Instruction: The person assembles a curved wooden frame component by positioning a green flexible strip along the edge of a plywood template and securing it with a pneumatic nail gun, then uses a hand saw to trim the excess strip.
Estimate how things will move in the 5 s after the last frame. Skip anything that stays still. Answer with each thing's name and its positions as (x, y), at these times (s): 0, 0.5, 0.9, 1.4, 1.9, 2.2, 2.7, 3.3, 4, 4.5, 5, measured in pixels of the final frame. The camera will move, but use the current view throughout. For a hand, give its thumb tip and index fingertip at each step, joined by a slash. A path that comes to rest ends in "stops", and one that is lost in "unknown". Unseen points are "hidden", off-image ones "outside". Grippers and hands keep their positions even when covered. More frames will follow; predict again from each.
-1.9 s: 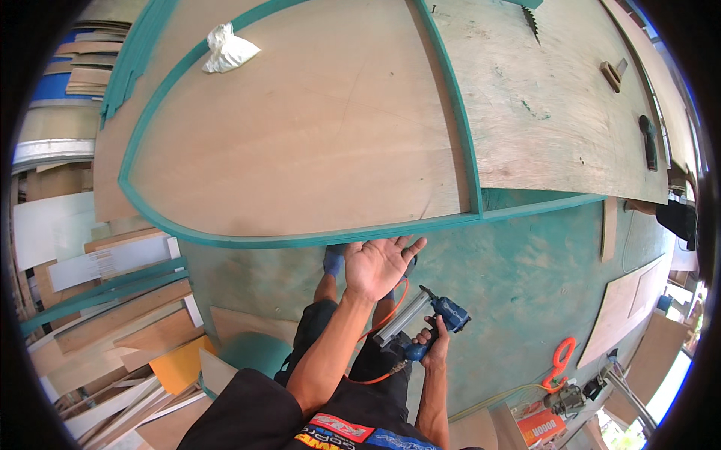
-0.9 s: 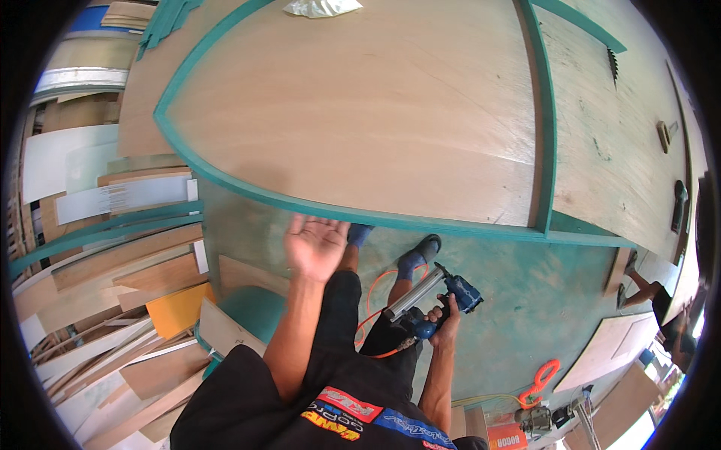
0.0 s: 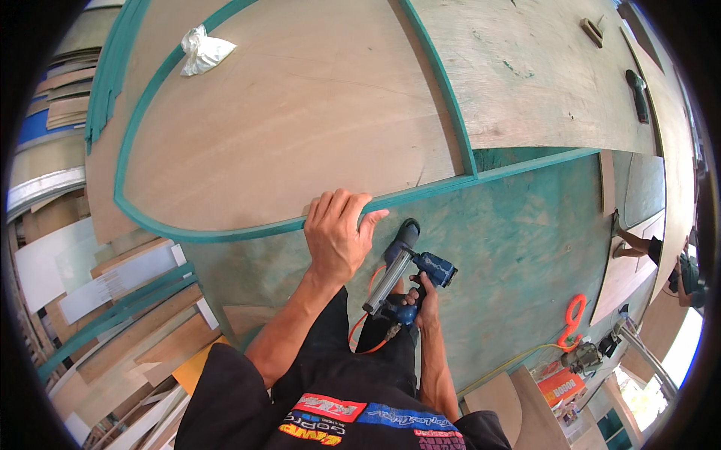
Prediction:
blue pneumatic nail gun: (415, 281) (425, 287) (455, 273) (464, 252) (463, 253) (458, 252) (458, 250) (454, 249) (454, 249) (451, 248) (447, 241)
arched plywood frame with green edge strips: (293, 118) (293, 118) (284, 93) (286, 93) (282, 95) (285, 93) (281, 90) (277, 97) (278, 97) (270, 93) (268, 91)
left hand: (382, 211)/(362, 204) (399, 209)/(391, 188) (426, 193)/(409, 184) (455, 182)/(449, 173) (454, 181)/(446, 176) (452, 182)/(434, 177) (423, 193)/(411, 180) (362, 246)/(352, 217) (363, 250)/(349, 220) (360, 227)/(348, 206) (426, 192)/(416, 179)
right hand: (425, 272)/(413, 278) (437, 279)/(424, 283) (465, 277)/(448, 271) (466, 254)/(449, 246) (465, 253)/(443, 243) (462, 252)/(438, 239) (462, 253)/(438, 237) (460, 254)/(436, 236) (459, 253)/(437, 238) (459, 254)/(435, 239) (454, 246)/(428, 233)

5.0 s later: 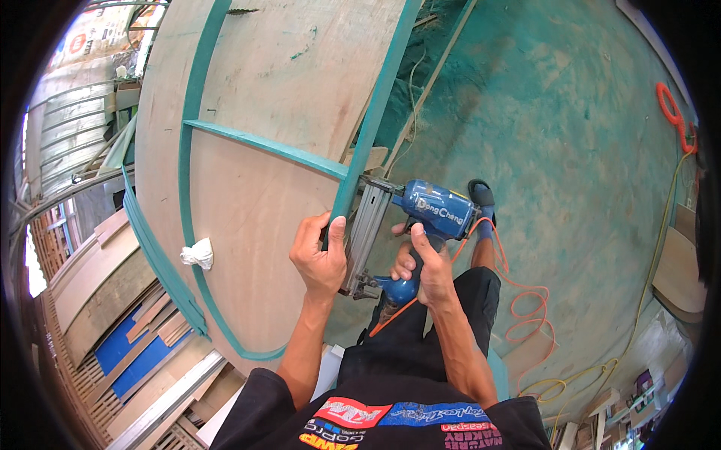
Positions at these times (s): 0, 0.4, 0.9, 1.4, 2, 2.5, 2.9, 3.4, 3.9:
blue pneumatic nail gun: (415, 223) (414, 225) (447, 226) (581, 262) (583, 66) hidden outside outside outside
arched plywood frame with green edge strips: (257, 231) (258, 231) (250, 226) (252, 210) (243, 242) (257, 244) (277, 244) (266, 242) (262, 244)
left hand: (344, 217)/(334, 214) (343, 218)/(334, 216) (346, 217)/(333, 217) (360, 220)/(343, 232) (346, 220)/(336, 228) (312, 301)/(322, 308) (357, 279)/(366, 242) (351, 250)/(349, 219) (342, 258)/(351, 216)
right hand: (418, 223)/(397, 230) (417, 224)/(396, 231) (472, 218)/(447, 225) (599, 247)/(586, 251) (592, 31)/(582, 42) unknown

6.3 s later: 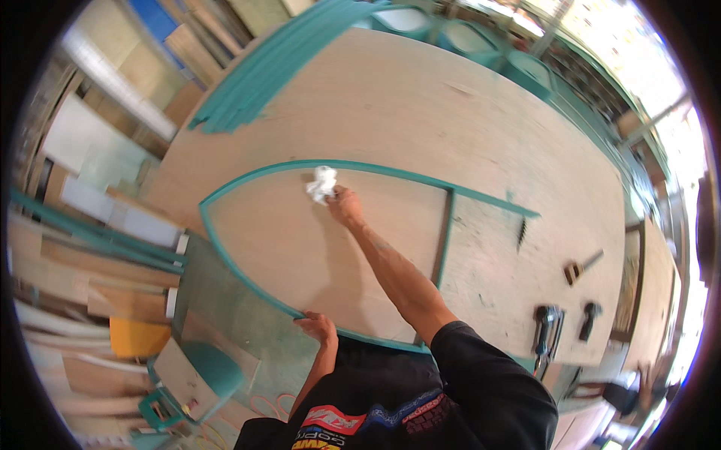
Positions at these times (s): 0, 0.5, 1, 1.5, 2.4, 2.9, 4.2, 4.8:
arched plywood frame with green edge strips: (336, 245) (332, 242) (322, 234) (329, 241) (341, 245) (345, 243) (360, 237) (373, 248)
small white plastic bag: (322, 184) (532, 296) (585, 297) (576, 323) stops
left hand: (310, 308)/(304, 313) (291, 304)/(290, 310) (277, 298)/(281, 302) (276, 297)/(266, 304) (335, 169)/(325, 163) (335, 163)/(324, 160) (335, 154)/(327, 146) (427, 338)/(417, 325)
right hand: (331, 198)/(338, 193) (527, 309)/(530, 302) (581, 306)/(582, 303) (552, 330)/(554, 329) (384, 333)/(376, 337) (385, 331)/(375, 335) (398, 319)/(383, 332) (481, 344)/(477, 349)

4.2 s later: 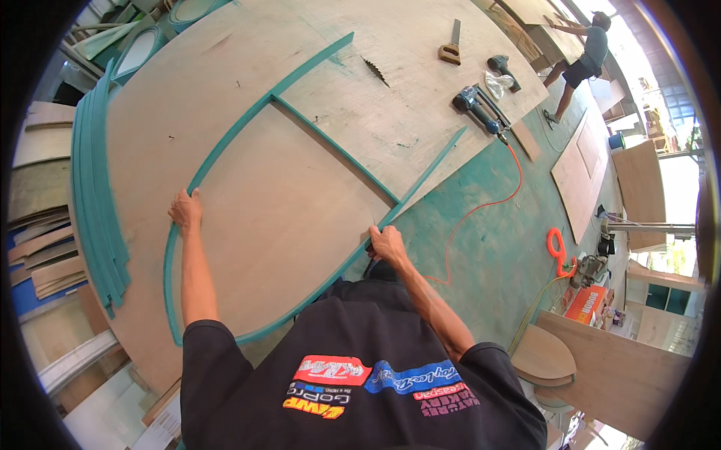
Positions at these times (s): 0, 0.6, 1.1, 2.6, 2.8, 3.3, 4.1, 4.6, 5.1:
arched plywood frame with green edge strips: (276, 214) (288, 210) (283, 210) (284, 229) (281, 227) (282, 228) (281, 230) (287, 236) (284, 238)
hand saw with wooden handle: (453, 45) (453, 45) (449, 45) (462, 235) (463, 233) (468, 245) stops
left hand: (195, 189)/(184, 192) (406, 215)/(388, 216) (397, 210)/(384, 216) (383, 202)/(381, 208) (370, 192)/(369, 202) (357, 188)/(358, 198) stops
right hand: (372, 228)/(374, 248) (449, 173)/(450, 178) (442, 48)/(442, 65) (464, 248)/(472, 247) (465, 246)/(463, 230) (469, 256)/(464, 236) (476, 256)/(468, 235) (476, 253)/(467, 234) (470, 254)/(463, 233)

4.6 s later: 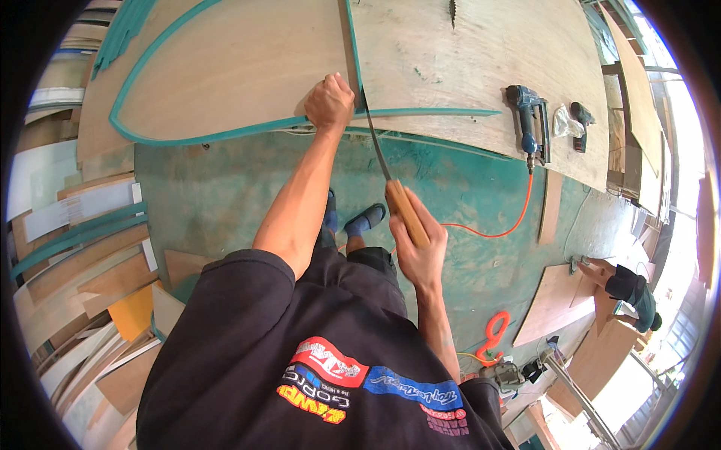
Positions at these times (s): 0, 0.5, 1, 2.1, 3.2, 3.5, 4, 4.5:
hand saw with wooden handle: (390, 180) (388, 181) (383, 157) (379, 178) (375, 167) (383, 170) (378, 160) (376, 201)
right hand: (397, 214)/(406, 186) (393, 213)/(404, 186) (386, 201)/(395, 175) (383, 199)/(396, 173) (378, 189)/(387, 162) (382, 200)/(392, 172) (376, 187)/(387, 160) (383, 217)/(393, 191)

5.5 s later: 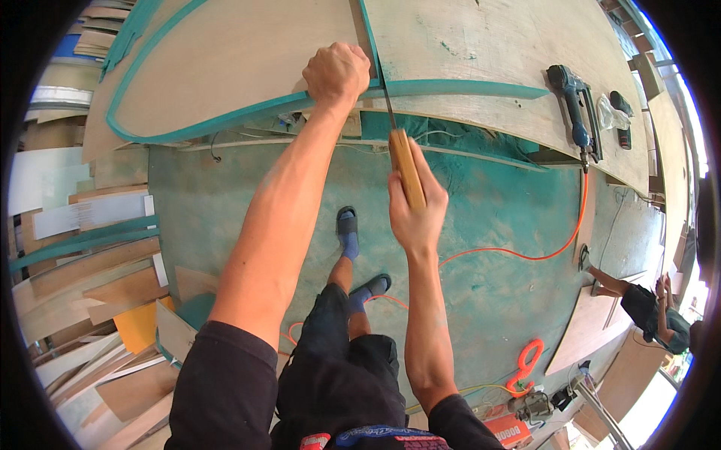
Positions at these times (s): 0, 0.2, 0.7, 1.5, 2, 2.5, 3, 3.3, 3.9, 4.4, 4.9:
hand saw with wooden handle: (397, 132) (403, 197) (395, 130) (396, 128) (400, 188) (405, 197) (396, 133) (401, 193) (393, 137) (401, 198) (398, 182)
left hand: (351, 46)/(344, 63) (348, 47)/(341, 65) (351, 46)/(344, 63) (352, 45)/(344, 63) (347, 47)/(340, 65) (347, 44)/(340, 62) (352, 43)/(345, 61) (346, 42)/(339, 61) (351, 39)/(340, 56) (386, 54)/(369, 55) (394, 81)/(384, 76)
right hand: (402, 193)/(413, 154) (406, 233)/(419, 196) (404, 196)/(414, 157) (401, 187)/(413, 150) (401, 221)/(415, 185) (405, 222)/(418, 188) (397, 186)/(410, 151) (403, 226)/(416, 191) (396, 193)/(410, 158) (399, 225)/(414, 193) (399, 218)/(414, 187)

